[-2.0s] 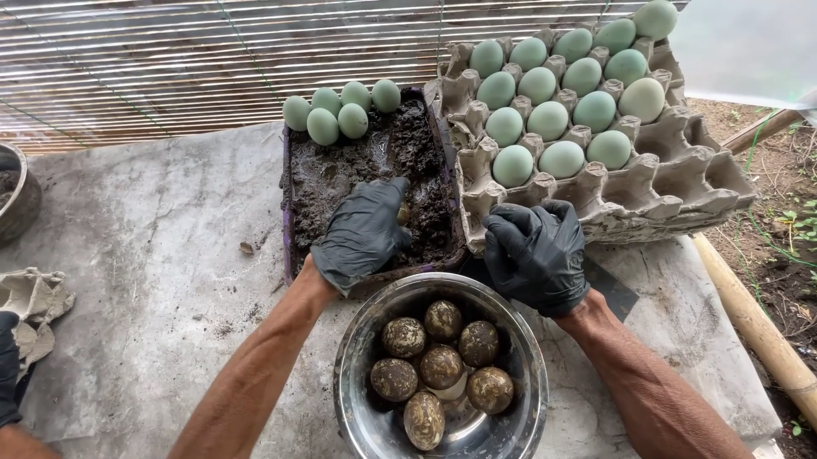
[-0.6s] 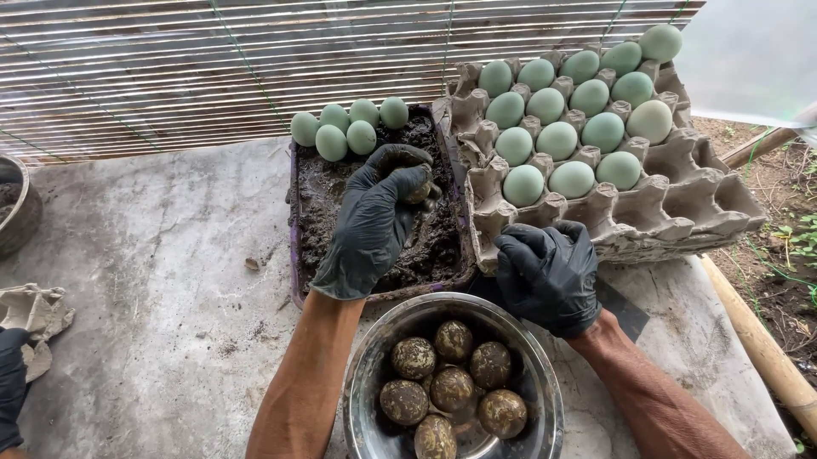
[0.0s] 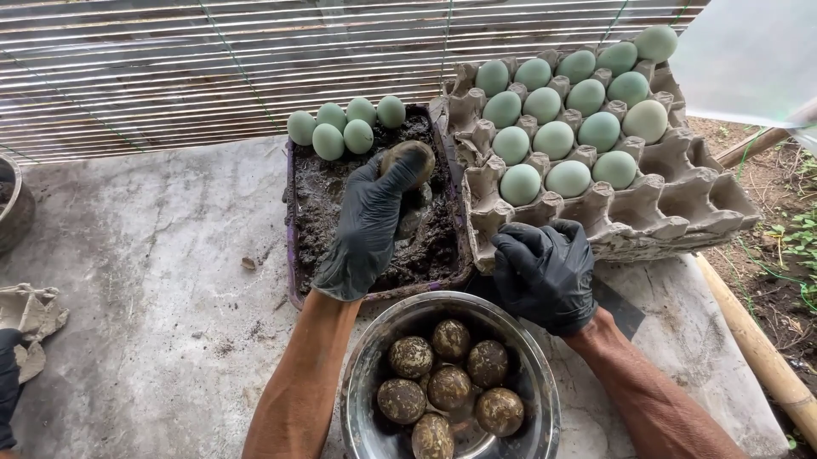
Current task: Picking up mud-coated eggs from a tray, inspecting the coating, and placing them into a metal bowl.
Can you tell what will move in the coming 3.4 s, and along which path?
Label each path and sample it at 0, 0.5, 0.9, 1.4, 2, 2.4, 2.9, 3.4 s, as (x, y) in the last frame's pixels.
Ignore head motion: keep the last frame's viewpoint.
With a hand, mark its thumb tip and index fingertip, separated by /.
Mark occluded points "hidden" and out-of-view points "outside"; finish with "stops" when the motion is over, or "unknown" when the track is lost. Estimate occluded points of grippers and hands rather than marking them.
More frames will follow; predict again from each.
mud-coated egg: (410, 163) (423, 163) (416, 175) (412, 186) (418, 164) (430, 180) (441, 167) (431, 177)
left hand: (426, 158)/(421, 160) (404, 139)/(416, 133) (443, 190)/(425, 150) (421, 158)/(419, 153) (445, 176)/(426, 158) (438, 157)/(442, 178) (428, 158)/(434, 144) (448, 186)/(438, 154)

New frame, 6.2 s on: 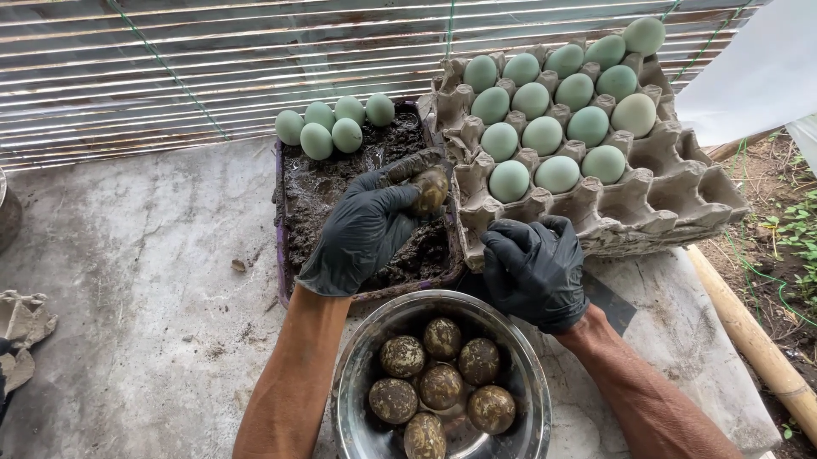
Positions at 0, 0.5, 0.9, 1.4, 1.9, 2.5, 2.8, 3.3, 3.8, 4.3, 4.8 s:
mud-coated egg: (429, 190) (433, 208) (437, 181) (425, 175) (429, 179) (462, 224) (471, 219) (441, 226) (432, 194) (433, 185) (443, 183)
left hand: (446, 199)/(446, 169) (430, 198)/(442, 177) (433, 194)/(428, 163) (409, 152)/(432, 161) (416, 157)/(429, 150) (487, 231)/(487, 203) (496, 260)/(502, 231) (469, 220)/(462, 203) (427, 177)/(435, 155) (458, 200)/(453, 170) (432, 167)/(439, 145)

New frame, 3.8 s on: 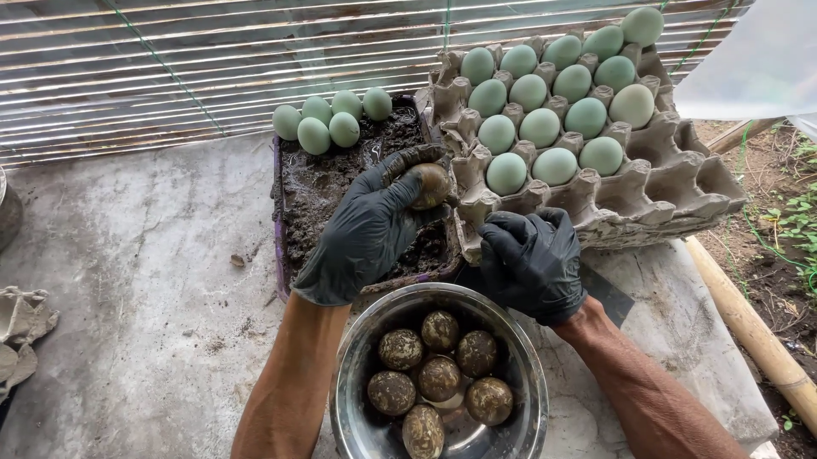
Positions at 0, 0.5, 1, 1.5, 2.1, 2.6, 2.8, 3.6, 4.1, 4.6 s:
mud-coated egg: (428, 185) (428, 175) (437, 173) (416, 172) (422, 171) (432, 175) (439, 179) (479, 255) hidden hidden
left hand: (422, 167)/(430, 146) (452, 190)/(448, 160) (426, 157)/(433, 135) (446, 180)/(428, 132) (466, 194)/(438, 144) (457, 197)/(440, 152) (462, 200)/(445, 154) (490, 287)/(497, 240) (475, 418)/(481, 407) (487, 416)/(482, 418)

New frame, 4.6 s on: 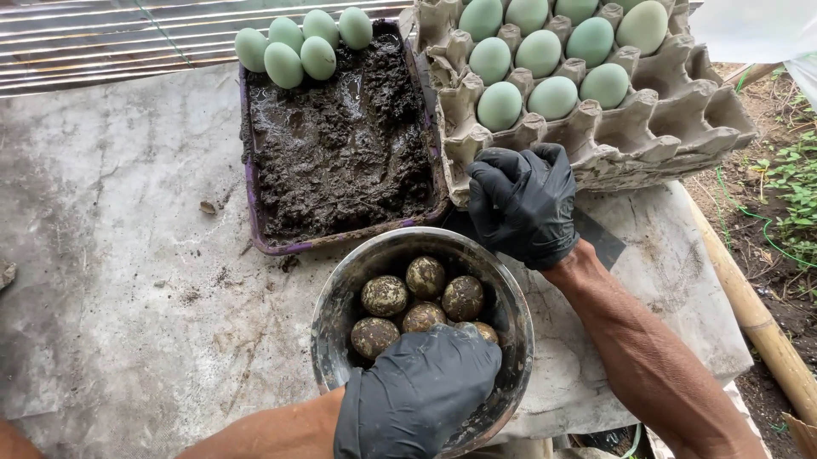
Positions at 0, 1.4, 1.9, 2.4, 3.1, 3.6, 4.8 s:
pale green duck egg: (253, 50) (253, 50) (253, 50) (251, 50) (255, 96) (289, 129) (321, 173)
left hand: (477, 365)/(471, 366) (416, 227)/(432, 220) (235, 62)/(239, 9) (269, 51)/(267, 19) (255, 86)/(261, 73) (304, 130)/(294, 105) (334, 169)/(328, 173)

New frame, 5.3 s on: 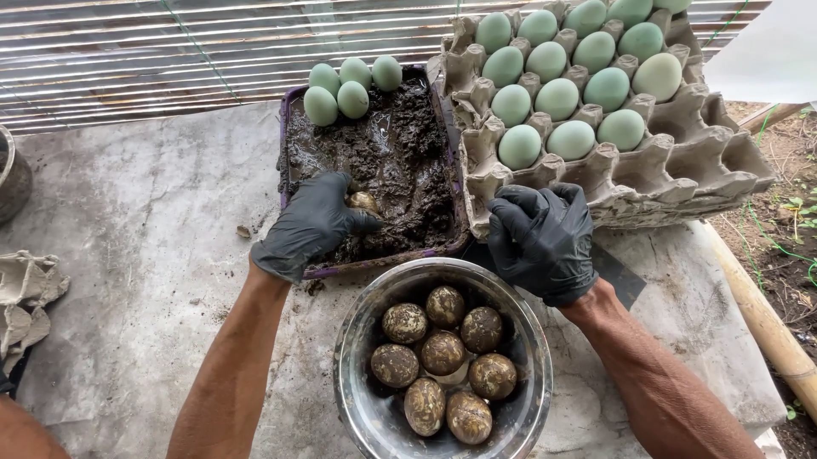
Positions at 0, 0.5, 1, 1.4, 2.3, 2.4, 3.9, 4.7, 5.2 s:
pale green duck egg: (361, 208) (366, 214) (374, 209) (402, 168) (408, 113) (399, 115) (404, 203) (407, 209) (411, 206)
left hand: (385, 222)/(362, 199) (377, 211)/(372, 195) (393, 229)/(376, 198) (409, 135)/(422, 136) (392, 99)/(400, 77) (398, 106)/(405, 67) (419, 220)/(408, 193) (424, 226)/(415, 195) (435, 232)/(415, 195)

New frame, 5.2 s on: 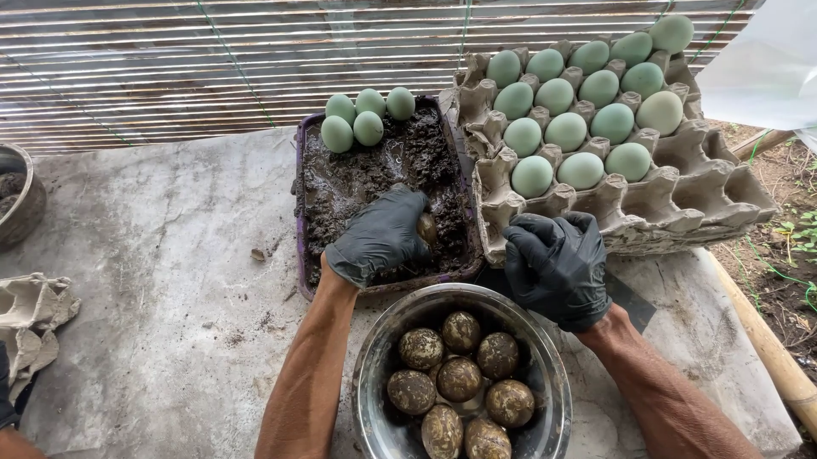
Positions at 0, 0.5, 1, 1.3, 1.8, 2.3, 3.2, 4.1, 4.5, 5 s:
pale green duck egg: (424, 229) (424, 226) (434, 185) (414, 150) (402, 163) (417, 140) (408, 144) (410, 154) (409, 138) (422, 153)
left hand: (445, 255)/(425, 218) (443, 255)/(435, 213) (433, 171)/(447, 160) (440, 171)/(418, 115) (414, 145)/(410, 132) (413, 139)/(409, 107) (419, 139)/(407, 113) (423, 144)/(412, 122) (399, 125)/(399, 107) (435, 159)/(421, 122)

